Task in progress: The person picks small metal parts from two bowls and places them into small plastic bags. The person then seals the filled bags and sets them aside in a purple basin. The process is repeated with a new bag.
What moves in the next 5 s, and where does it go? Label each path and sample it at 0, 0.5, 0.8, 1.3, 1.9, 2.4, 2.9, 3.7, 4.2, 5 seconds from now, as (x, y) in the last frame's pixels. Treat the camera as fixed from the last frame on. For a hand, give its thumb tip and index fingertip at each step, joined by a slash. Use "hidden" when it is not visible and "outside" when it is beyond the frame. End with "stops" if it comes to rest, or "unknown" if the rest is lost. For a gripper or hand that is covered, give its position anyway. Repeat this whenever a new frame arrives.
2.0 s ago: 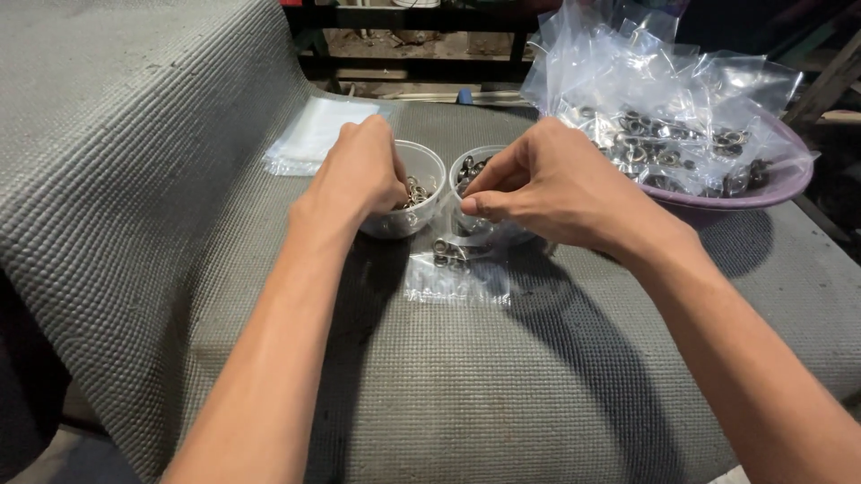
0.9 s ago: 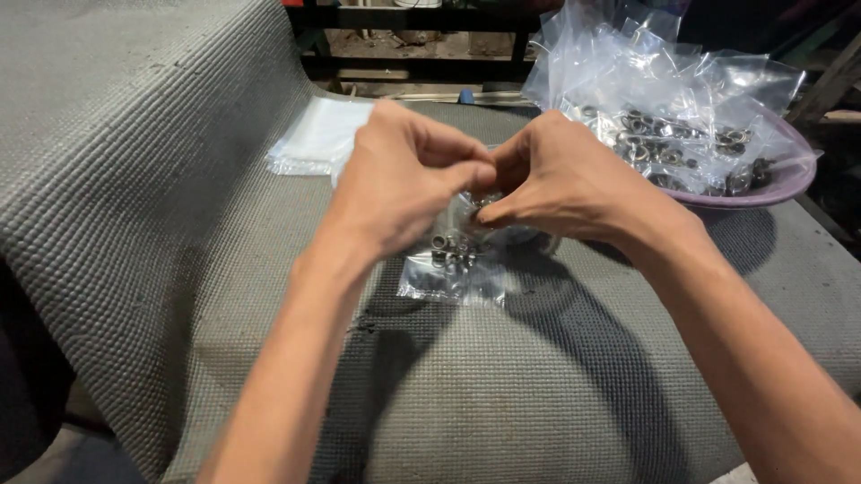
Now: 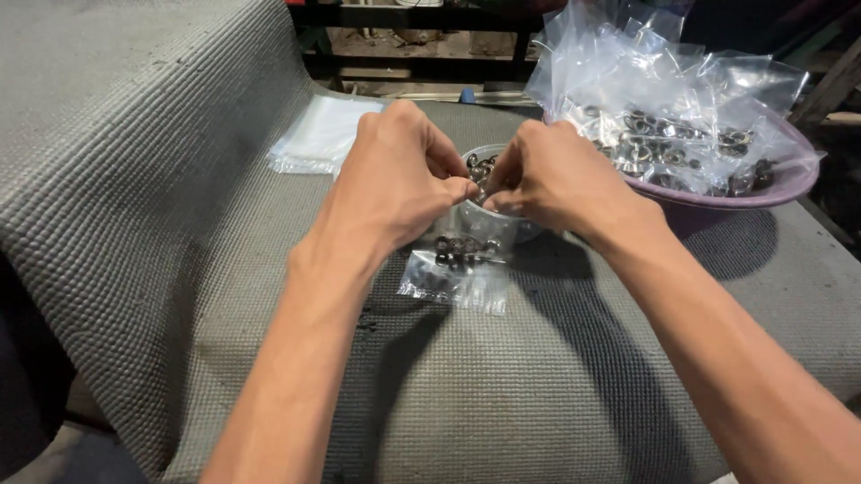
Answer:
left hand: (474, 187)/(467, 186) (447, 183)/(466, 183) (445, 184)/(467, 180) (442, 183)/(462, 174) (382, 195)/(401, 170) (405, 197)/(420, 191) (400, 198)/(421, 174) (464, 171)/(452, 117) (479, 199)/(482, 153) (422, 206)/(451, 218)
right hand: (488, 211)/(490, 201) (498, 186)/(495, 171) (501, 175)/(496, 165) (468, 192)/(473, 184) (470, 209)/(475, 188) (469, 209)/(473, 192) (469, 209)/(472, 193) (471, 207)/(474, 191) (477, 211)/(478, 190) (502, 213)/(498, 206)

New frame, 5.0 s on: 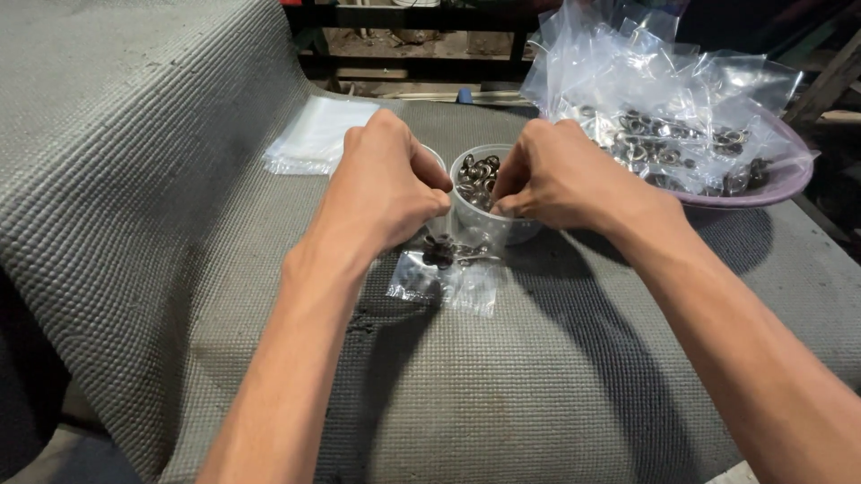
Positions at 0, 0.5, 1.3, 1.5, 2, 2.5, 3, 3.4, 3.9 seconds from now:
left hand: (417, 208)/(447, 220) (426, 205)/(458, 198) (388, 211)/(391, 201) (383, 202)/(394, 203) (411, 188)/(403, 188) (481, 195)/(472, 188) (440, 217)/(456, 205) (445, 217)/(455, 212) (444, 218)/(458, 203)
right hand: (499, 214)/(494, 207) (468, 169)/(476, 156) (452, 231)/(454, 203) (454, 227)/(452, 203) (455, 224)/(453, 202) (465, 226)/(473, 188) (491, 146)/(507, 143) (484, 213)/(486, 206) (499, 207)/(497, 174)

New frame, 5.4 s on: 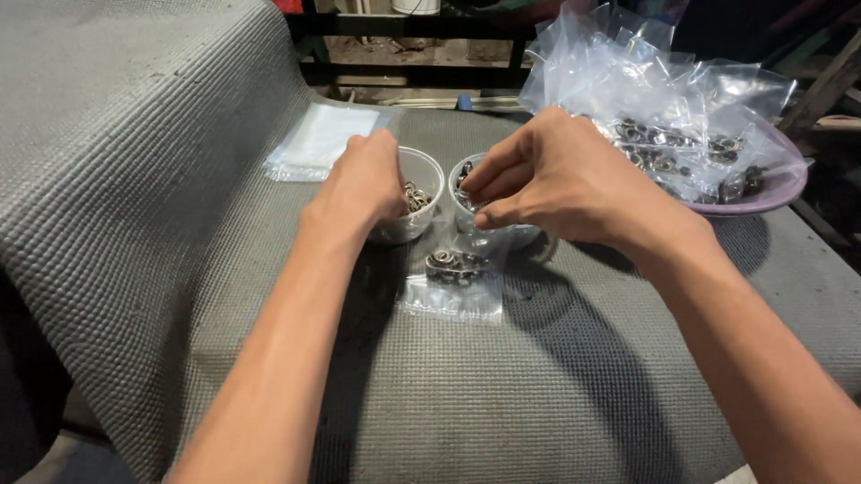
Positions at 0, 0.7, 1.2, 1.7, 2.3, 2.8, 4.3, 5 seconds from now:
left hand: (374, 206)/(388, 199) (482, 183)/(482, 173) (457, 230)/(462, 222) (433, 221)/(458, 212) (431, 219)/(457, 205) (427, 218)/(454, 209) (448, 215)/(463, 212) (374, 207)/(388, 203)
right hand: (474, 232)/(459, 196) (468, 230)/(451, 194) (477, 220)/(462, 195) (479, 221)/(478, 211) (516, 192)/(512, 124) (491, 208)/(512, 128) (451, 216)/(448, 204) (462, 225)/(464, 209)

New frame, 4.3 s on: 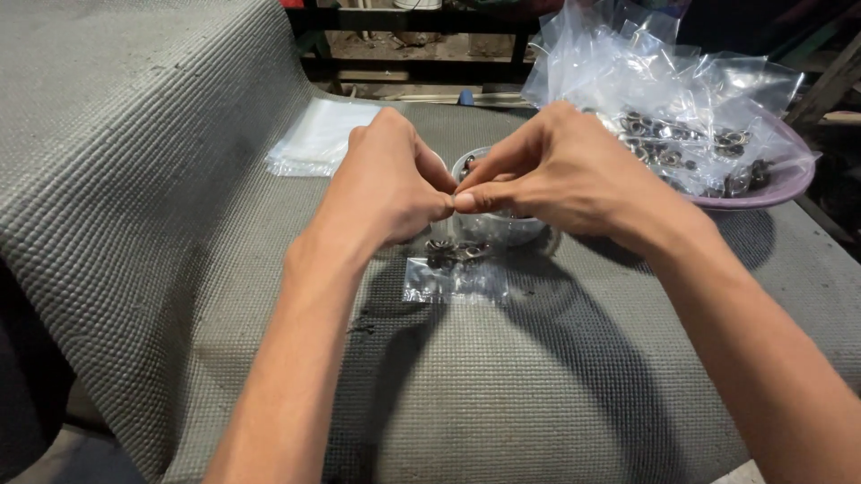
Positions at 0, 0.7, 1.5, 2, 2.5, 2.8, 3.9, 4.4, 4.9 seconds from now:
left hand: (450, 207)/(465, 204) (375, 200)/(389, 196) (393, 185)/(416, 185) (476, 194)/(480, 187) (445, 207)/(452, 197) (452, 209)/(454, 198) (450, 208)/(458, 196) (441, 201)/(471, 187) (382, 207)/(390, 203)
right hand: (452, 208)/(450, 196) (464, 217)/(466, 201) (463, 215)/(465, 205) (475, 206)/(456, 197) (485, 211)/(481, 195) (494, 216)/(486, 214) (493, 184)/(497, 164) (457, 208)/(466, 200) (466, 212)/(467, 201)

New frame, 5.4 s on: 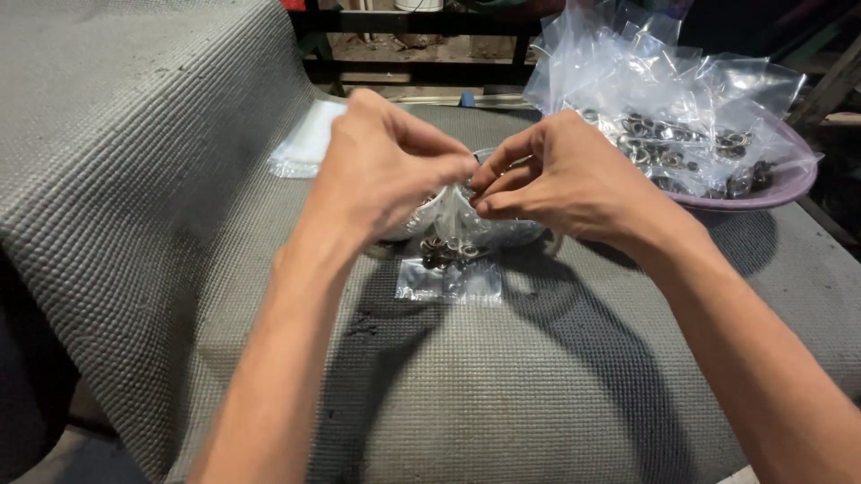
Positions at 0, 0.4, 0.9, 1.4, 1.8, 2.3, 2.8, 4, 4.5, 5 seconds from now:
clear plastic bag of metal rings: (453, 250) (457, 249) (470, 243) (517, 206) (526, 212) (510, 201) (504, 189) (521, 169) (629, 104) (648, 115)
left hand: (472, 171)/(472, 166) (493, 209)/(480, 224) (477, 201)/(460, 197) (507, 208)/(471, 142) (491, 156)/(481, 144) (472, 116)/(464, 110) (444, 91)/(438, 97) (495, 194)/(488, 179) (424, 174)/(425, 175) (431, 178)/(430, 178)
right hand: (472, 218)/(469, 201) (471, 218)/(476, 205) (490, 203)/(489, 191) (519, 161)/(522, 152) (554, 154)/(558, 84) (518, 210)/(511, 193) (520, 242)/(512, 233) (547, 183)/(537, 182) (634, 112)/(633, 108) (623, 92)/(676, 69)

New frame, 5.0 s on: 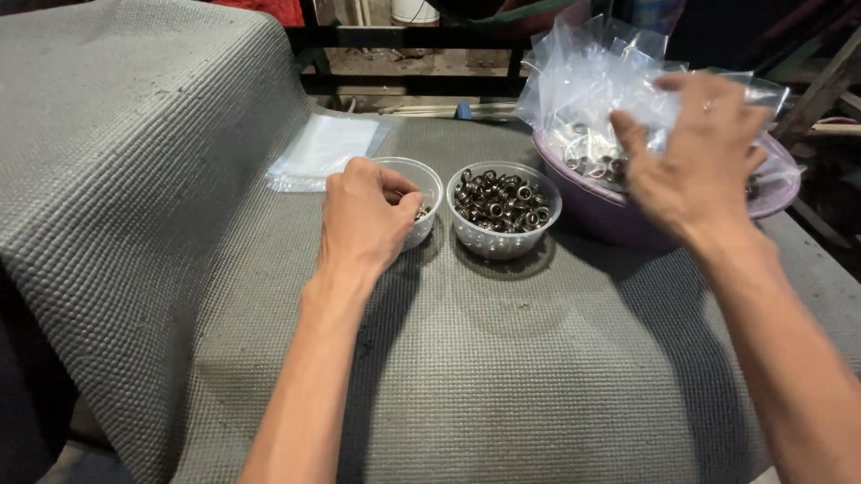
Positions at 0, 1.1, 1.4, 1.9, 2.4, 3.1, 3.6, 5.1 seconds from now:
clear plastic bag of metal rings: (632, 132) (645, 148) stops
empty clear plastic bag: (327, 149) (338, 145) (341, 148) (352, 161) (495, 212) (487, 235) (489, 208) (468, 262)
left hand: (423, 194)/(422, 194) (351, 185)/(328, 152) (355, 181)/(326, 180) (405, 172)/(396, 161) (476, 162)/(456, 151) (474, 163)/(480, 160) (480, 166)/(463, 148) (475, 236)/(468, 210)
right hand: (608, 110)/(659, 87) (515, 200)/(520, 185) (510, 211)/(512, 200) (490, 160)/(470, 179) (495, 172)/(479, 183) (494, 231)/(479, 230) (493, 230)/(483, 245) (512, 218)/(485, 232)

